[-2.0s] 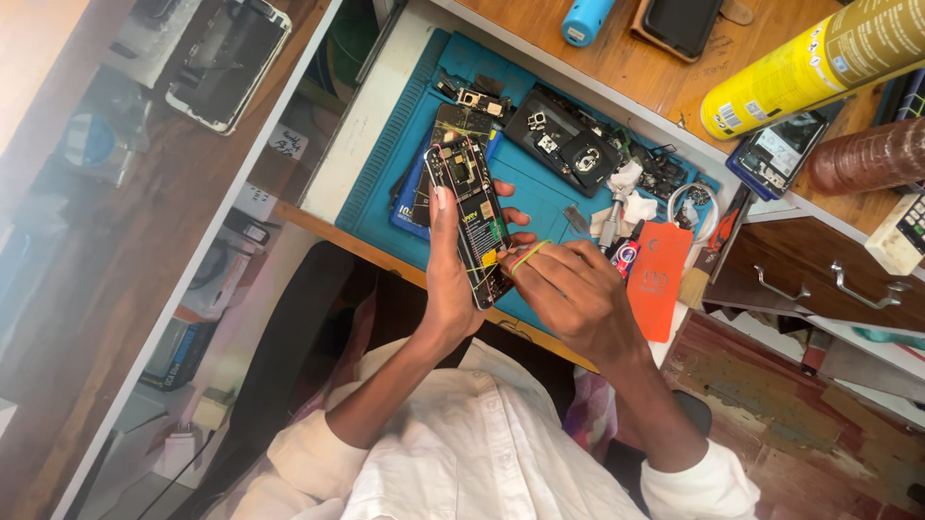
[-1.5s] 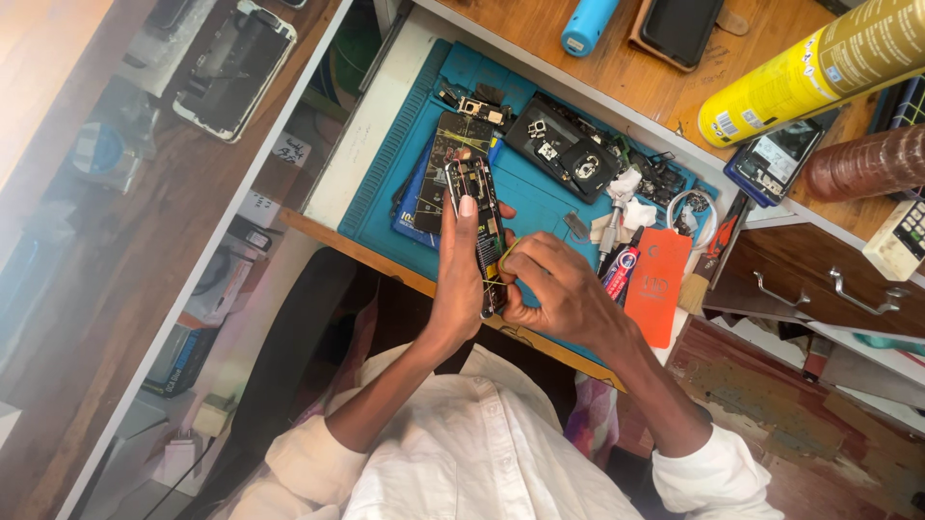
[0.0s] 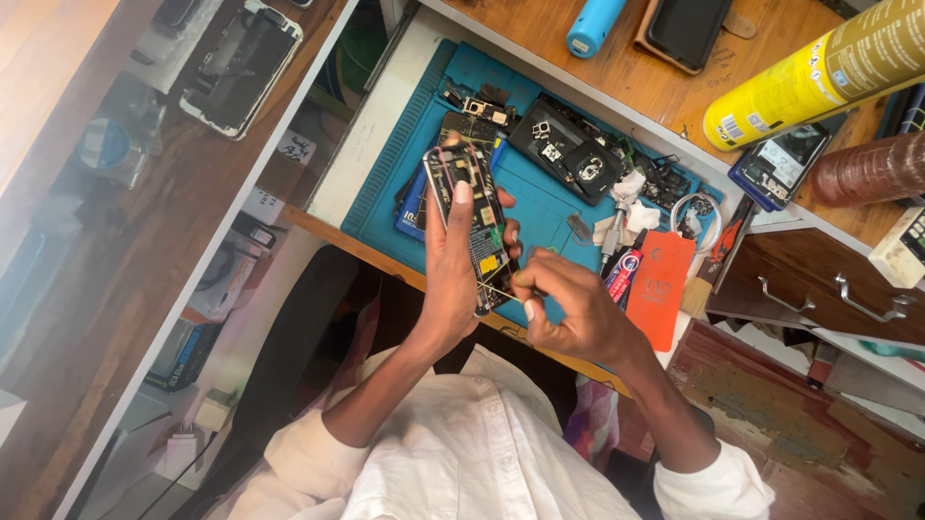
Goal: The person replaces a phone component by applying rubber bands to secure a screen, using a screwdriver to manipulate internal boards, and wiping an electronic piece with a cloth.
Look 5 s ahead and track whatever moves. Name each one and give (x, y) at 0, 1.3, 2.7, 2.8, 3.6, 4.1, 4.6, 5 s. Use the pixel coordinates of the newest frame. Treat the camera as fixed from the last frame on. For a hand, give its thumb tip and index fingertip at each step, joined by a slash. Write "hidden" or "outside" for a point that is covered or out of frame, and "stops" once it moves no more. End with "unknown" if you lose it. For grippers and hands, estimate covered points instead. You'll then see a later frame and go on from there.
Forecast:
smartphone with open back and printed screen film: (470, 228) (454, 214) (459, 215) (459, 211) (482, 262) (456, 269) (482, 263) (500, 254)
bunch of red and yellow-green rubber bands: (510, 292) (549, 273) (498, 289) (500, 296) (594, 188) (524, 181) (502, 177) (503, 181)
left hand: (459, 189)/(452, 146) (431, 172)/(449, 126) (449, 179)/(435, 129) (446, 182)/(429, 128) (498, 230)/(499, 186) (413, 223)/(480, 211) (512, 273)/(465, 176) (529, 286)/(479, 164)
right hand: (521, 302)/(528, 294) (569, 273)/(550, 282) (492, 299)/(488, 291) (498, 308)/(487, 304) (589, 198)/(584, 196) (525, 190)/(524, 185) (509, 200)/(506, 176) (553, 235)/(545, 173)

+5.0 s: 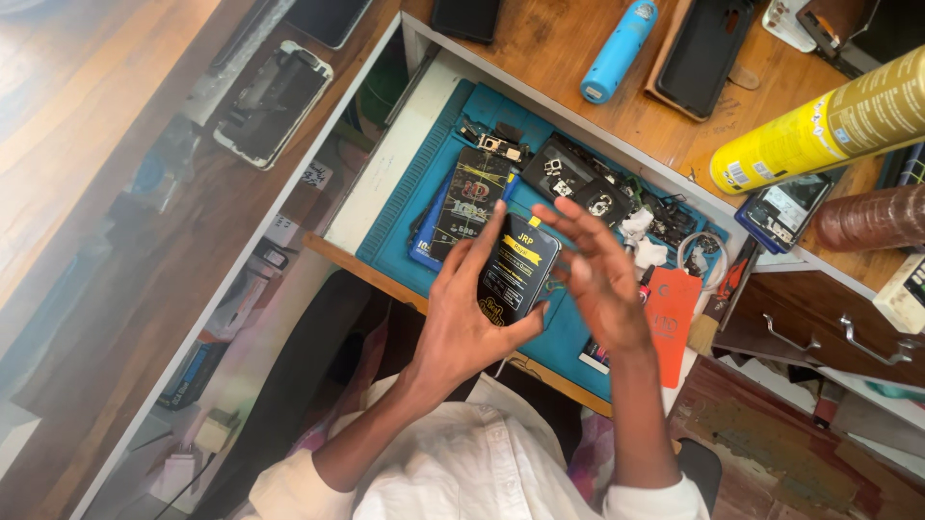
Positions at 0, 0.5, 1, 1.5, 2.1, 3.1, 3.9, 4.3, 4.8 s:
smartphone with open back and printed screen film: (513, 283) (533, 298) (560, 296) (558, 306) (553, 304) (537, 286) (539, 288) (538, 288) (534, 280)
left hand: (540, 315)/(496, 198) (550, 334)/(523, 216) (578, 354)/(533, 212) (572, 357)/(530, 218) (570, 359)/(526, 218) (505, 262)/(495, 204) (508, 269)/(520, 236) (506, 271)/(519, 235) (500, 268)/(502, 226)
right hand: (564, 267)/(557, 207) (560, 312)/(552, 232) (590, 310)/(571, 224) (590, 322)/(574, 234) (590, 324)/(571, 235) (549, 306)/(545, 252) (565, 280)/(549, 254) (581, 277)/(552, 252) (570, 296)/(572, 249)

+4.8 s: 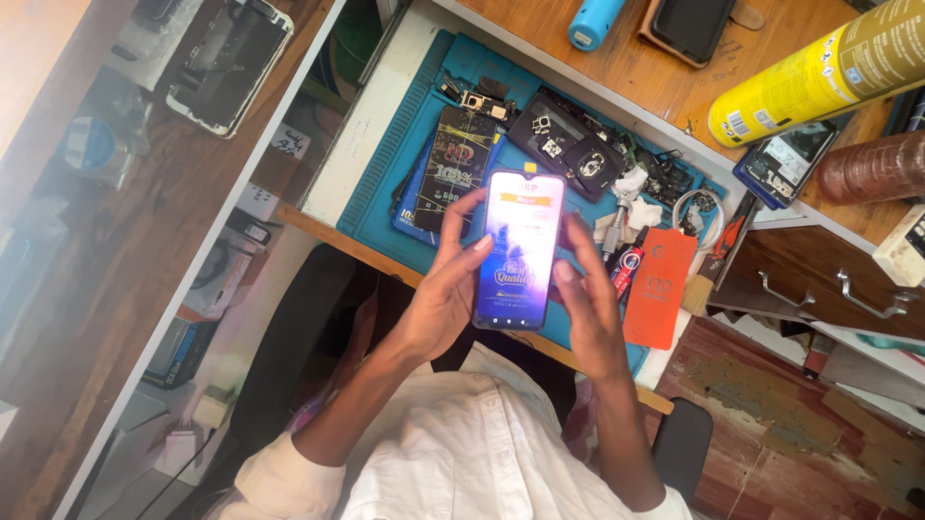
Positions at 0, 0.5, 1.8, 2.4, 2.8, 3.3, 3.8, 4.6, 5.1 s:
smartphone with open back and printed screen film: (519, 251) (517, 268) (524, 279) (501, 246) (493, 235) (481, 234) (480, 233) (471, 230) (463, 229)
left hand: (482, 239)/(485, 194) (541, 308)/(499, 195) (538, 338)/(515, 208) (452, 211)/(498, 187) (430, 196)/(517, 198) (412, 193)/(506, 186) (416, 195)/(501, 181) (409, 193)/(491, 177) (403, 197)/(477, 176)
right hand: (557, 266)/(560, 216) (580, 261)/(564, 254) (563, 295)/(556, 258) (549, 313)/(576, 250) (516, 312)/(525, 290) (507, 306)/(505, 299) (501, 303)/(495, 301) (502, 300)/(521, 273) (499, 301)/(511, 275)

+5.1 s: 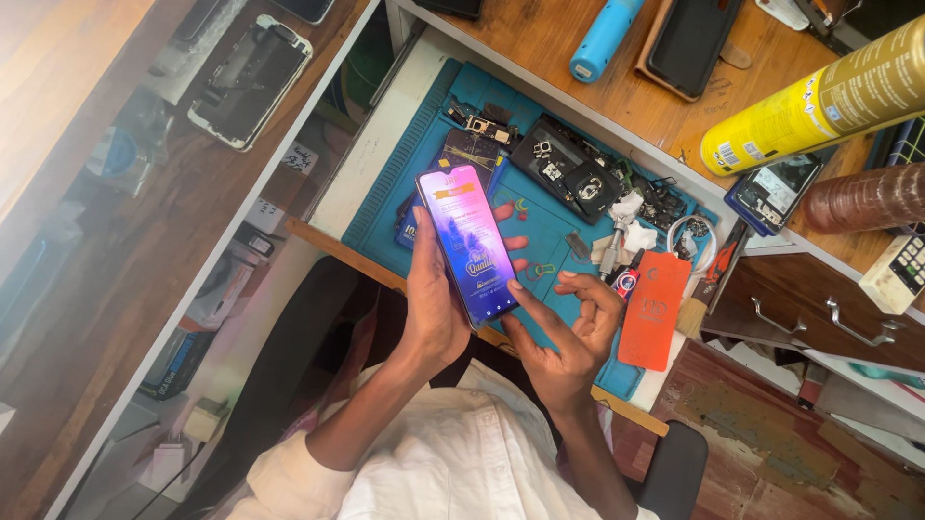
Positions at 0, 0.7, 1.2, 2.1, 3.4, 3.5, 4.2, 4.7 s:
left hand: (414, 211)/(484, 194) (410, 210)/(492, 185) (403, 200)/(498, 180) (398, 200)/(512, 190) (403, 205)/(499, 185) (405, 203)/(501, 183) (407, 203)/(491, 193) (408, 205)/(493, 203)
right hand: (502, 315)/(515, 289) (512, 314)/(529, 299) (506, 319)/(530, 301) (501, 333)/(532, 313) (508, 316)/(513, 300) (510, 316)/(513, 300) (503, 314)/(490, 309) (506, 314)/(489, 309)

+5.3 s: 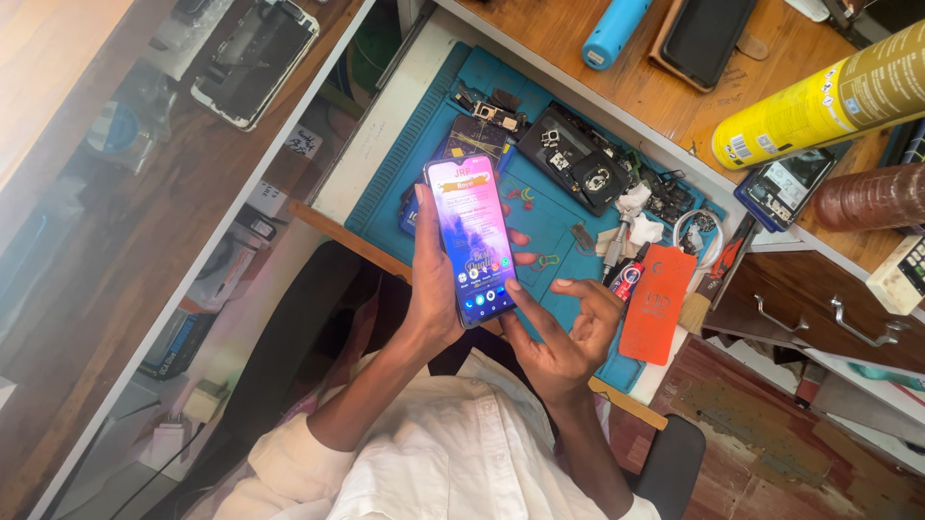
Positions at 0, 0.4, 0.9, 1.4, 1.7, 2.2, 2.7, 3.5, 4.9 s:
smartphone with open back and printed screen film: (471, 241) (473, 242) (475, 242) (474, 242) (476, 243) (477, 241) (478, 241) (485, 247) (502, 264)
left hand: (415, 191)/(498, 191) (414, 193)/(499, 175) (412, 193)/(505, 174) (412, 192)/(502, 174) (419, 191)/(501, 175) (421, 190)/(499, 178) (422, 190)/(499, 180) (428, 192)/(515, 188) (511, 249)/(507, 214)
right hand: (504, 307)/(511, 291) (501, 310)/(511, 295) (504, 309)/(511, 293) (505, 308)/(508, 296) (508, 308)/(504, 300) (508, 306)/(498, 302) (507, 307)/(499, 301) (499, 349)/(543, 281) (641, 312)/(700, 277)

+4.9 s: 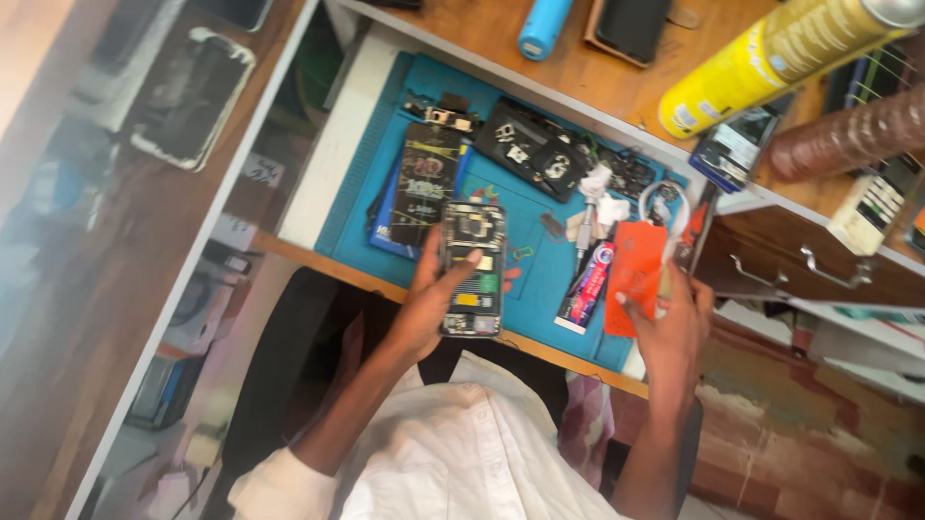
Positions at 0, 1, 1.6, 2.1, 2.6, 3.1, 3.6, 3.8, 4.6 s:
smartphone with open back and printed screen film: (473, 270) (462, 272) (457, 269) (459, 271) (461, 270) (430, 236) (508, 262) (500, 261) (500, 259)
bunch of red and yellow-green rubber bands: (486, 195) (486, 195) (479, 199) (470, 192) (452, 93) stops
orange phone back cover: (634, 279) (663, 279) stops
left hand: (478, 254)/(472, 220) (462, 255)/(458, 222) (449, 249)/(455, 221) (449, 247)/(457, 223) (461, 251)/(459, 221) (422, 215)/(421, 184) (505, 246)/(481, 188) (505, 264)/(481, 195) (505, 267)/(487, 198)
right hand: (619, 299)/(671, 258) (573, 266)/(602, 239) (491, 205)/(482, 180) (480, 195)/(472, 182) (466, 105)/(450, 80) (480, 219)/(466, 215) (512, 278)/(517, 251) (510, 279)/(524, 244) (500, 141)/(517, 119)

